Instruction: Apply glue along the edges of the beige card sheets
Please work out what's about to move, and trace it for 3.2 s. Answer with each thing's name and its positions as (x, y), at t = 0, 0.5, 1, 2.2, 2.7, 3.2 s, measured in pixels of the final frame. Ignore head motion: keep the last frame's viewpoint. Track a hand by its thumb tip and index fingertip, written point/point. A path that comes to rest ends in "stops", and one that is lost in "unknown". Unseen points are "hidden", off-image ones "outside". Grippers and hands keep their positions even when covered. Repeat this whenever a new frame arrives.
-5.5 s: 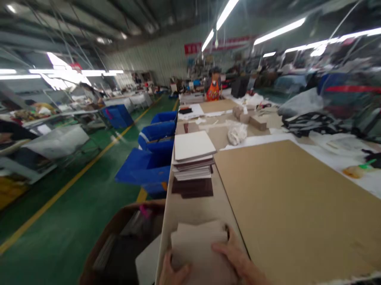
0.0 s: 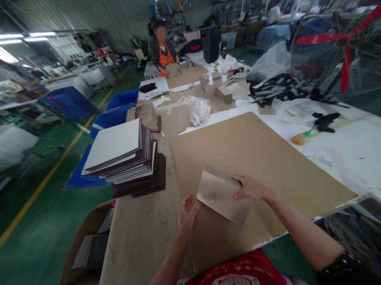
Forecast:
stack of beige card sheets: (224, 196) (220, 214) (227, 202) (253, 199) (258, 203) (242, 208)
left hand: (198, 202)/(191, 197) (203, 217)/(200, 204) (213, 204)/(209, 195) (223, 186)/(233, 185) (246, 214)/(235, 203) (220, 204)/(207, 190)
right hand: (237, 199)/(230, 186) (256, 185)/(240, 185) (250, 187)/(240, 184) (263, 190)/(256, 183) (274, 204)/(266, 201) (259, 235)/(265, 245)

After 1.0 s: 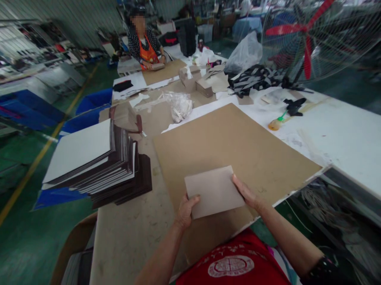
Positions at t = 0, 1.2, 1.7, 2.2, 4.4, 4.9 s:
stack of beige card sheets: (214, 192) (237, 185) (242, 189) (230, 196) (221, 190) (224, 190)
left hand: (201, 197)/(197, 189) (206, 178)/(217, 176) (231, 201)/(222, 192) (208, 196)/(195, 185) (202, 189)/(195, 179) (204, 191)/(198, 182)
right hand: (233, 175)/(225, 174) (245, 175)/(239, 170) (256, 187)/(250, 185) (246, 218)/(252, 225) (245, 182)/(239, 181) (245, 184)/(240, 181)

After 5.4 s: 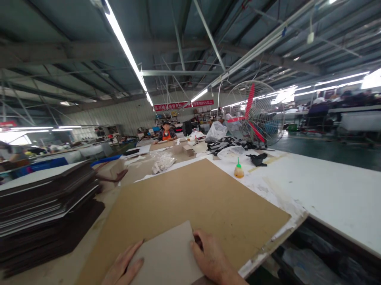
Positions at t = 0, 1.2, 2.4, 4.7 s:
stack of beige card sheets: (167, 260) (174, 268) (172, 271) (164, 269)
glue bottle with green nozzle: (239, 172) (239, 172) (239, 172) (228, 182)
left hand: (137, 258)/(140, 243) (147, 260)/(148, 242) (146, 260)/(147, 244) (141, 267)/(144, 249)
right hand: (194, 244)/(191, 242) (192, 229)/(192, 222) (191, 230)/(190, 227) (225, 180)/(228, 175)

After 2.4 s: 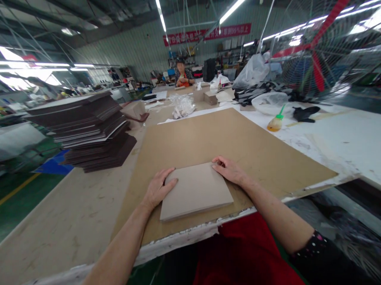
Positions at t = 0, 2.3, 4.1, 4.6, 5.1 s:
glue bottle with green nozzle: (275, 124) (260, 131) hidden hidden (189, 178)
right hand: (213, 167)/(212, 165) (256, 130)/(260, 125) unknown

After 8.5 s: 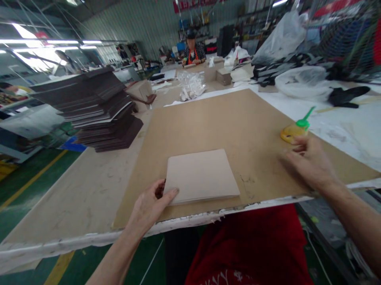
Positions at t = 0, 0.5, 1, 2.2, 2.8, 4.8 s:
left hand: (176, 190)/(169, 183) (172, 190)/(167, 182) (172, 192)/(168, 181) (180, 195)/(166, 180) (180, 196)/(166, 181) unknown
right hand: (282, 149)/(294, 138) (224, 166)/(222, 158) (219, 158)/(219, 149) (225, 158)/(225, 153) (225, 158)/(232, 148) (289, 136)/(304, 128)

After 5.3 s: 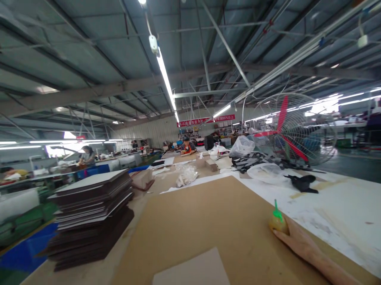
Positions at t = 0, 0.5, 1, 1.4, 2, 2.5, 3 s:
stack of beige card sheets: (193, 275) (193, 275) (193, 275) (193, 275) (193, 275) outside outside
glue bottle with green nozzle: (278, 224) (251, 245) (221, 272) outside (248, 257) outside (246, 278)
right hand: (276, 228)/(276, 214) (251, 253)/(244, 231) outside/(216, 255) outside (242, 246)/(243, 244) (255, 278)/(254, 273) (244, 270)/(243, 268)

